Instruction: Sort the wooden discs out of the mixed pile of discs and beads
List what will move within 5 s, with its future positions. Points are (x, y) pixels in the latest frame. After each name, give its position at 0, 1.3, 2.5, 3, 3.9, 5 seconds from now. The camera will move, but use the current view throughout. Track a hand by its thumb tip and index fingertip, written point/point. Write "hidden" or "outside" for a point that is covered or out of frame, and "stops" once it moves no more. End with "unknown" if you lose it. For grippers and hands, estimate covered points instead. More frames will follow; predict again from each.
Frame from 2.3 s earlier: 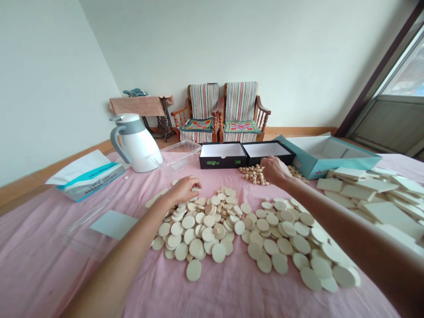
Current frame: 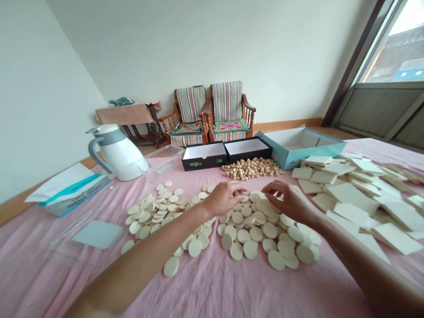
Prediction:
left hand: (246, 199)/(249, 195) (226, 208)/(227, 207) (188, 216)/(188, 218) (187, 214)/(188, 207) (187, 214)/(190, 210) (187, 216)/(189, 212)
right hand: (269, 195)/(265, 195) (264, 198)/(259, 197) (223, 203)/(218, 207) (228, 198)/(221, 197) (245, 208)/(239, 204) (241, 207)/(235, 208)

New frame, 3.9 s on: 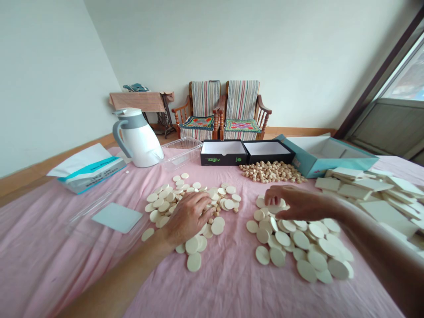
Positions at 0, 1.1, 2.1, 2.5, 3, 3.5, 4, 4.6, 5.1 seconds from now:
right hand: (276, 211)/(267, 206) (271, 209)/(263, 209) (237, 194)/(233, 190) (248, 201)/(243, 202) (246, 206)/(240, 204) (243, 213)/(233, 212) (251, 225)/(243, 224) (270, 170)/(265, 169) (230, 189)/(219, 184)

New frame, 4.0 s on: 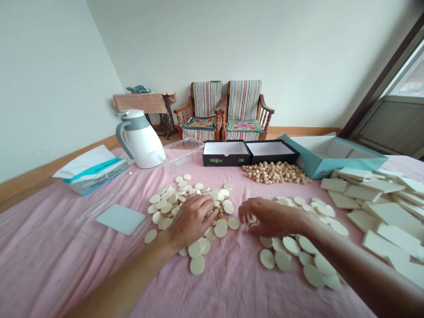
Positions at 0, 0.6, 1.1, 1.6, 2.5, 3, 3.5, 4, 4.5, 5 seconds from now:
round wooden disc: (233, 223) (233, 223) (233, 223) (233, 223) (233, 223) (233, 223) (246, 217) (254, 217) stops
round wooden disc: (228, 186) (228, 186) (226, 186) (262, 201) hidden hidden hidden hidden hidden hidden
left hand: (216, 212)/(218, 207) (215, 212)/(217, 207) (213, 211)/(214, 207) (214, 211)/(216, 206) (212, 209)/(214, 207) (229, 220)/(231, 218) (248, 222)/(251, 217) (233, 226)/(235, 224) (233, 225)/(236, 226) (252, 209)/(256, 208)
right hand: (255, 227)/(247, 226) (273, 171)/(268, 170) (232, 190)/(221, 186) (270, 204)/(257, 203) (261, 202)/(257, 209) (295, 210)/(288, 210) (314, 203)/(305, 202) (308, 205)/(301, 206) stops

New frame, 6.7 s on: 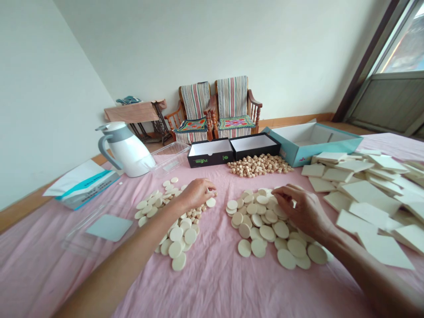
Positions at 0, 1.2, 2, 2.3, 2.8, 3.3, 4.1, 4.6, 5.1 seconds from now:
round wooden disc: (211, 202) (211, 202) (211, 202) (211, 202) (211, 202) (236, 204) hidden hidden hidden
round wooden disc: hidden hidden (209, 188) (210, 185) (236, 205) hidden hidden hidden hidden
left hand: (213, 194)/(216, 193) (205, 195)/(211, 198) (206, 191)/(207, 190) (207, 190)/(209, 188) (210, 206)/(214, 201) (225, 196)/(229, 185) (213, 199)/(217, 191) (211, 193)/(216, 194) (212, 177)/(216, 178)
right hand: (279, 195)/(273, 197) (277, 197)/(271, 198) (260, 209)/(253, 203) (265, 205)/(260, 202) (267, 204)/(263, 203) stops

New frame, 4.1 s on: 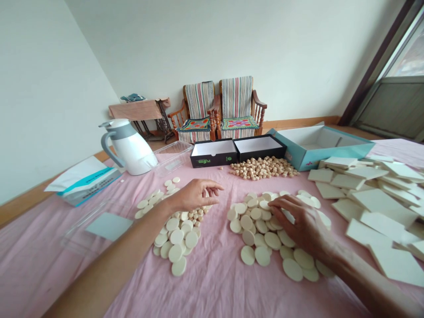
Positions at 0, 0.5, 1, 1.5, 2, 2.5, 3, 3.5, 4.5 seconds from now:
round wooden disc: hidden (208, 205) (208, 205) (208, 205) (208, 205) (208, 204) (245, 209) stops
left hand: (217, 202)/(221, 193) (214, 194)/(219, 196) (216, 179)/(219, 180) (204, 212)/(207, 213) (214, 198)/(215, 198) (207, 206)/(209, 202) (231, 201)/(233, 189) (208, 207)/(209, 203) (201, 184)/(203, 186)

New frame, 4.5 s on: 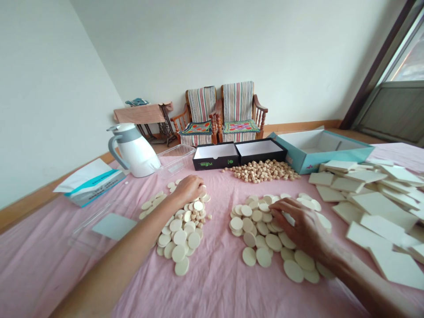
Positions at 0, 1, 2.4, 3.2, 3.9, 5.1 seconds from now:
round wooden disc: (182, 266) (182, 266) (182, 266) (182, 266) (179, 262) (200, 247)
left hand: (203, 186)/(206, 188) (201, 196)/(206, 195) (210, 199)/(213, 197) (191, 195)/(196, 194) (175, 203)/(180, 202) (179, 205)/(184, 205)
right hand: (275, 212)/(271, 212) (276, 212)/(271, 213) (279, 210)/(274, 210) (278, 210)/(273, 206) (167, 291)/(162, 274) (237, 182)/(233, 184)

